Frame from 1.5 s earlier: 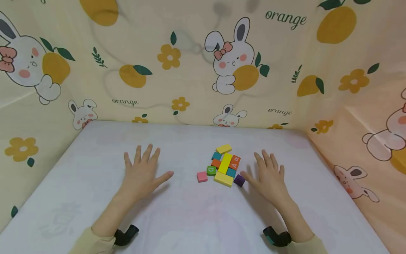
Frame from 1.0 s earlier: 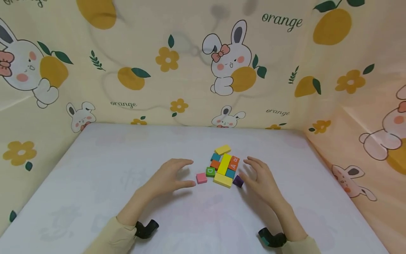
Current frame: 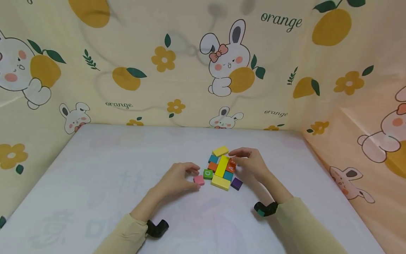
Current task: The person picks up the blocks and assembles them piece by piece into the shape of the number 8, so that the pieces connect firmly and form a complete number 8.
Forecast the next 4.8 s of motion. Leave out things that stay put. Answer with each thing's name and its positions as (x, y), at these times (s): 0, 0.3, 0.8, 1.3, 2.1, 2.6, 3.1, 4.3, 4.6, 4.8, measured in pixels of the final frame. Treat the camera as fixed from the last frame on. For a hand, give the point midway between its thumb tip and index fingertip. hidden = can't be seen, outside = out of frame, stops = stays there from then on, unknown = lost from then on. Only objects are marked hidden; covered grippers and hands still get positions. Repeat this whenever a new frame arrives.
pink square block: (199, 180) (196, 180) (180, 182) stops
orange letter R block: (233, 162) (233, 162) (233, 162) (233, 162) (235, 166) (239, 167) (242, 168) (246, 168) stops
left hand: (204, 178) (200, 178) (184, 180) stops

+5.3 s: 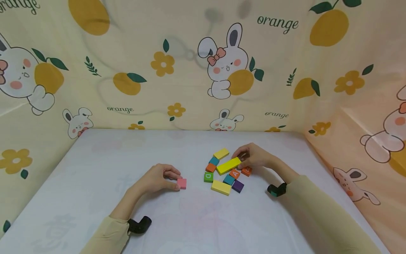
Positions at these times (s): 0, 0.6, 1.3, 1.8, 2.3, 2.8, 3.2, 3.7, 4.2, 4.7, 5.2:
long bright yellow block: (228, 166) (230, 158) (201, 195) (203, 193) (200, 193) stops
pale yellow rectangular block: (221, 188) (221, 188) (217, 184) (223, 176) stops
right hand: (238, 162) (241, 160) (214, 196) (215, 193) stops

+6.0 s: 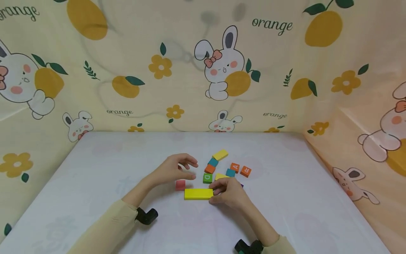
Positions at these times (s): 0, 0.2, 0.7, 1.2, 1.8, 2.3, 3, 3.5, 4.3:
green letter D block: (207, 179) (207, 179) (208, 179) (208, 178) (207, 179) (207, 178) (182, 171) (177, 197) (179, 203)
left hand: (199, 169) (205, 171) (209, 172) (211, 175) (211, 177) (210, 176) (184, 173) (179, 196) (182, 202)

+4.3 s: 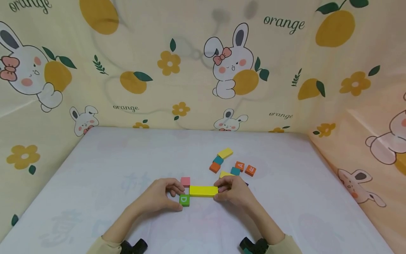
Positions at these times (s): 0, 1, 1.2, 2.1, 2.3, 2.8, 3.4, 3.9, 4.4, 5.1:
right hand: (218, 191) (218, 191) (218, 191) (218, 191) (218, 191) (218, 192) (247, 184) (249, 185) stops

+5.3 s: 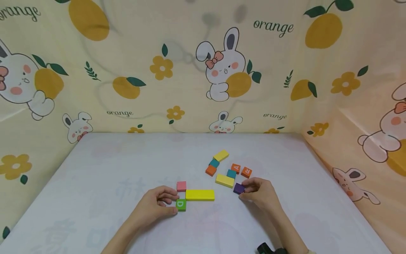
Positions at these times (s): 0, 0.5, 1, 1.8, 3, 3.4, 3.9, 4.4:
purple square block: (239, 188) (240, 188) (230, 189) (218, 185) stops
pale yellow rectangular block: (225, 181) (225, 181) (225, 181) (221, 173) stops
right hand: (245, 190) (245, 190) (236, 191) (223, 185) (223, 186) (225, 186) (244, 177) (254, 172)

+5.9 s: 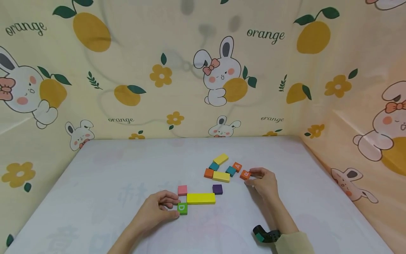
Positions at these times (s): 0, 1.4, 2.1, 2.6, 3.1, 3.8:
orange letter R block: (245, 175) (232, 188) (220, 209) stops
right hand: (251, 176) (239, 190) (225, 209) (226, 207) stops

